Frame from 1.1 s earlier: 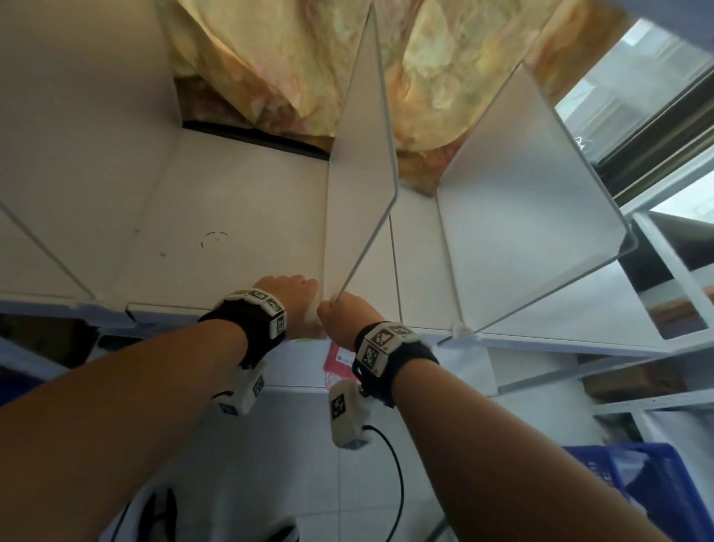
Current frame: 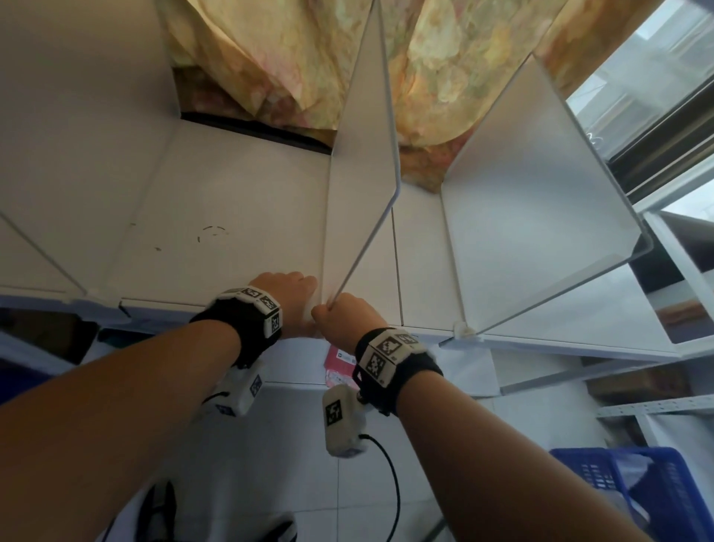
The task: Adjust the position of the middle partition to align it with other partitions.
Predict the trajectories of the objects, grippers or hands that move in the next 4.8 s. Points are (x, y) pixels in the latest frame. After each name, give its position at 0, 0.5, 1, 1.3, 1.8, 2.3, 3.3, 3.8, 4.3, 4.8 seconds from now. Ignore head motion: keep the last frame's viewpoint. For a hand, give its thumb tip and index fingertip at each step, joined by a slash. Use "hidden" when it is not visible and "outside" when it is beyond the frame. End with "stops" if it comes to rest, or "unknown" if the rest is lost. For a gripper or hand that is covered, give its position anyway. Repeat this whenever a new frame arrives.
translucent white partition panel: (361, 177) (377, 170) (395, 172) (413, 195) (389, 160) (383, 162) (381, 162) (382, 170) (374, 166) (351, 161)
left hand: (327, 326)/(305, 299) (329, 317)/(322, 262) (331, 328)/(323, 266) (328, 322)/(321, 267) (328, 326)/(319, 255) (330, 327)/(323, 263) (330, 327)/(324, 255) (331, 317)/(324, 258) (328, 327)/(328, 252) (326, 327)/(331, 258)
right hand: (318, 310)/(326, 323) (321, 301)/(327, 321) (339, 330)/(345, 330) (332, 326)/(333, 314) (367, 328)/(355, 320) (350, 311)/(347, 316) (323, 311)/(339, 318) (324, 303)/(331, 333) (407, 140)/(426, 120) (377, 152)/(390, 92)

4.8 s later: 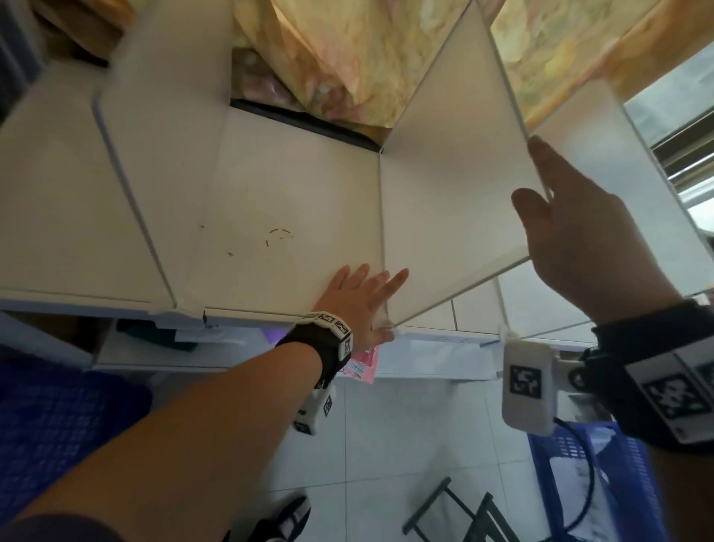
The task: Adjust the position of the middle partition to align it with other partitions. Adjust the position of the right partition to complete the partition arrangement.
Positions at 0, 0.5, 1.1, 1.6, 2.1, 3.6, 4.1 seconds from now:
translucent white partition panel: (457, 184) (462, 186) (470, 212) stops
translucent white partition panel: (611, 188) (611, 188) (611, 188) (611, 188) (563, 214) (556, 221) (569, 223)
left hand: (396, 334)/(404, 268) (388, 334)/(390, 276) (470, 362)/(455, 361) (519, 347)/(507, 293) (517, 338)/(497, 295) (512, 340)/(497, 303) (505, 319)/(493, 294)
right hand: (521, 194)/(534, 133) (530, 190)/(542, 142) (639, 256)/(644, 213) (691, 281)/outside (519, 329)/(522, 346) (516, 336)/(529, 338) (544, 331)/(540, 337)

